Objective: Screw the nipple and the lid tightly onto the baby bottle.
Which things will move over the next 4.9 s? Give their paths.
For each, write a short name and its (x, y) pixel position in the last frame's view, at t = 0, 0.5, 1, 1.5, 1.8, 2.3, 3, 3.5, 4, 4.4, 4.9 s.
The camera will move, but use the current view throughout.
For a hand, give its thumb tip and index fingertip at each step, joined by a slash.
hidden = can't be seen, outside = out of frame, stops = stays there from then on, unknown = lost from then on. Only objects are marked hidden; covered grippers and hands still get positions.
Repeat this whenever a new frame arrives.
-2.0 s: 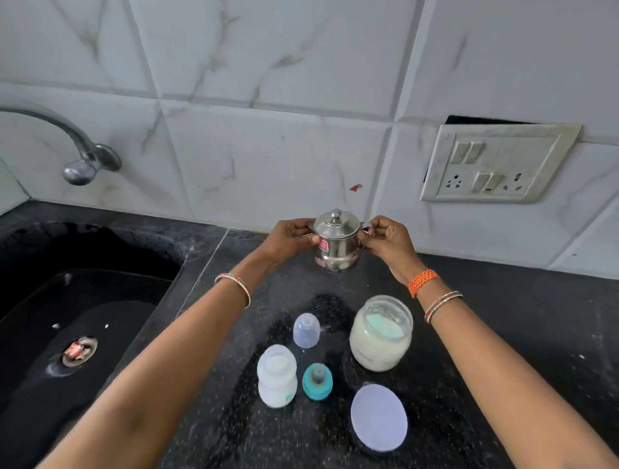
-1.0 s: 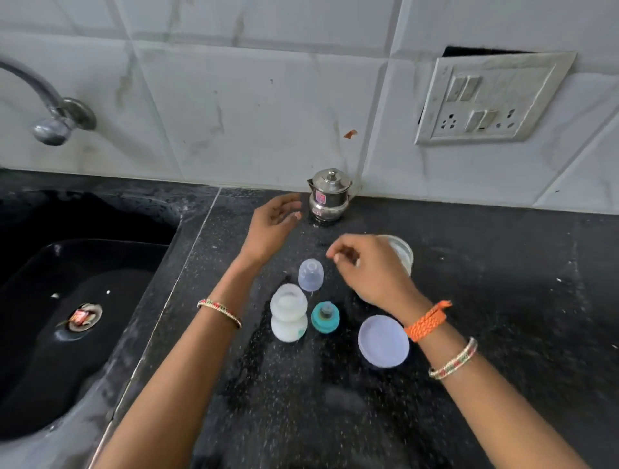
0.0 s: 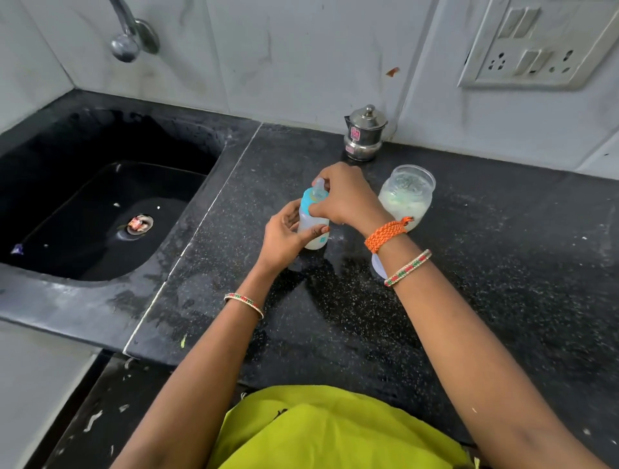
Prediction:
teal bottle ring with nipple: (313, 198) (315, 200) (315, 200) (312, 201) (314, 199) (308, 203) (319, 182) (312, 204) (310, 204) (313, 204) (309, 198)
right hand: (310, 207)/(317, 190) (310, 211)/(339, 197) (312, 217)/(306, 189) (313, 218)/(304, 194) (289, 201)/(329, 192) (318, 210)/(299, 200) (325, 194)/(308, 174) (302, 212)/(310, 186) (318, 214)/(301, 207) (311, 221)/(306, 199) (297, 208)/(315, 196)

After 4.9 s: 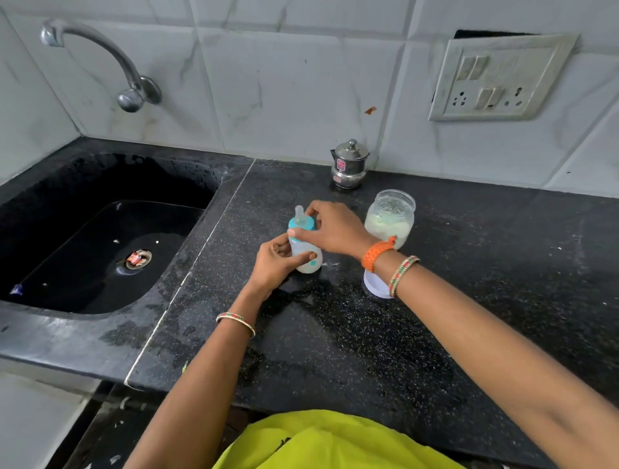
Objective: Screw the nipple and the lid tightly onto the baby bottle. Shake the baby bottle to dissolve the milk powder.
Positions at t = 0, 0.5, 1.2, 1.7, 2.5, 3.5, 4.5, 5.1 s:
patterned baby bottle: (306, 251) (305, 252) (303, 252) (304, 252) (299, 257) (303, 251) (335, 156) (320, 165)
teal bottle ring with nipple: (301, 223) (303, 233) (303, 228) (303, 227) (306, 228) (302, 230) (355, 110) (345, 131)
clear dome bottle cap: (325, 223) (325, 223) (325, 223) (327, 197) (298, 215) (302, 218) (364, 73) (356, 108)
left hand: (313, 259)/(307, 238) (305, 257)/(305, 244) (311, 261)/(300, 234) (310, 261)/(295, 234) (307, 259)/(299, 234) (295, 264)/(296, 237) (284, 202)/(302, 185) (294, 170)/(317, 177)
right hand: (291, 232)/(306, 221) (290, 243)/(298, 221) (316, 214)/(319, 202) (318, 194)/(337, 180) (291, 224)/(299, 208) (290, 257)/(307, 206) (332, 134)/(382, 65) (329, 149)/(356, 108)

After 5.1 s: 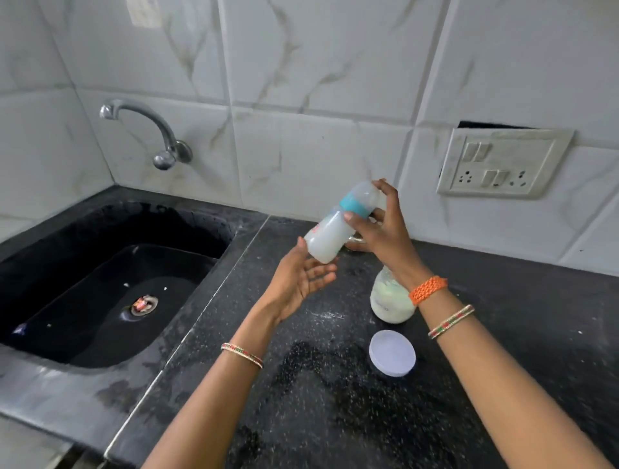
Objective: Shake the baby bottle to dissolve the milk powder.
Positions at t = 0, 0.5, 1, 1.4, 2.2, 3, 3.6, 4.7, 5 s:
patterned baby bottle: (330, 235) (400, 187) (358, 226) (415, 200) (346, 252) (392, 198) (341, 252) (337, 241) (336, 257)
teal bottle ring with nipple: (355, 206) (451, 178) (395, 200) (464, 200) (366, 217) (435, 199) (362, 222) (368, 210) (367, 226)
clear dome bottle cap: (365, 194) (476, 175) (412, 196) (485, 200) (373, 202) (454, 200) (371, 210) (380, 198) (379, 214)
left hand: (305, 238)/(326, 244) (324, 243)/(315, 218) (316, 249)/(319, 232) (306, 252)/(311, 238) (298, 246)/(300, 231) (304, 245)/(310, 234) (318, 254)/(337, 257) (305, 252)/(317, 245) (303, 248)/(318, 245)
right hand: (339, 222)/(366, 186) (407, 171)/(477, 166) (370, 206)/(408, 185) (417, 190)/(472, 190) (354, 227)/(373, 203) (403, 182)/(445, 193) (349, 227)/(372, 209) (374, 193)/(373, 200) (365, 212)/(364, 214)

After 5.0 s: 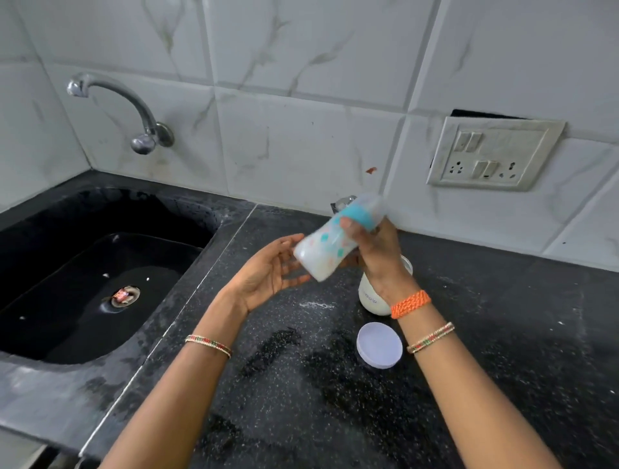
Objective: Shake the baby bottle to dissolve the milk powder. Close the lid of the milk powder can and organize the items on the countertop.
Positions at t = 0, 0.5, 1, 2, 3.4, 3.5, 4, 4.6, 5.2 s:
patterned baby bottle: (325, 250) (341, 242) (344, 247) (333, 262) (396, 227) (355, 271) (321, 296) (321, 276) (322, 274)
teal bottle ring with nipple: (357, 218) (371, 208) (355, 208) (357, 227) (436, 237) (387, 243) (325, 265) (323, 252) (325, 252)
clear dome bottle cap: (370, 206) (381, 194) (358, 192) (363, 217) (459, 241) (400, 233) (327, 254) (325, 240) (327, 241)
left hand: (290, 240)/(306, 237) (287, 227)/(311, 230) (291, 232)/(312, 229) (286, 232)/(305, 228) (290, 242)/(307, 235) (290, 245)/(308, 239) (284, 258)/(299, 254) (277, 265)/(291, 261) (326, 299)/(332, 291)
right hand: (356, 203)/(355, 205) (363, 199)/(367, 199) (347, 203)/(354, 204) (356, 212)/(357, 219) (425, 216)/(425, 224) (386, 224)/(388, 231) (307, 271)/(323, 256) (309, 248)/(324, 237) (365, 367)/(384, 323)

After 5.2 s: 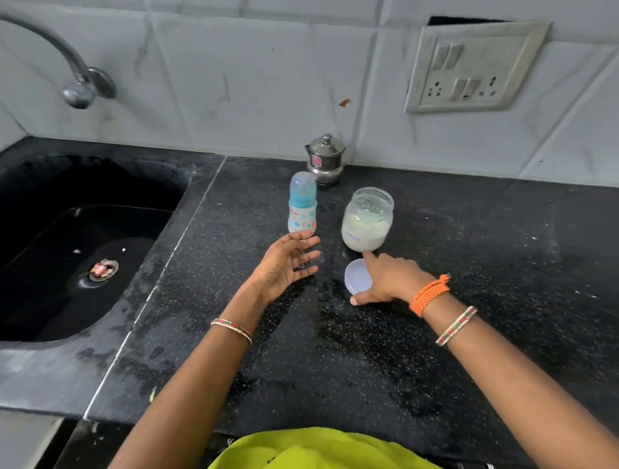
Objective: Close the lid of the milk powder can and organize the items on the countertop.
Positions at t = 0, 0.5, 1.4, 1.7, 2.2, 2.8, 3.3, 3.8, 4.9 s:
clear milk powder jar: (368, 220) (368, 220) (367, 219) (365, 222) (365, 225) (361, 230) (377, 213) (371, 159) (374, 153)
round lavender jar lid: (362, 278) (410, 229) (366, 197) (366, 199) (364, 202) (362, 204) (382, 185) (375, 141) (376, 137)
left hand: (307, 243)/(312, 234) (356, 231)/(339, 198) (379, 230)/(359, 198) (377, 230)/(357, 195) (375, 232)/(351, 191) (375, 236)/(356, 203) (378, 226)/(361, 186) (301, 145)/(310, 135) (282, 187)/(290, 182)
right hand: (351, 301)/(367, 259) (409, 251)/(420, 205) (361, 219)/(360, 187) (342, 180)/(382, 201) (365, 204)/(340, 193) (347, 217)/(349, 187) (367, 200)/(374, 178) (389, 154)/(363, 145) (338, 176)/(342, 154)

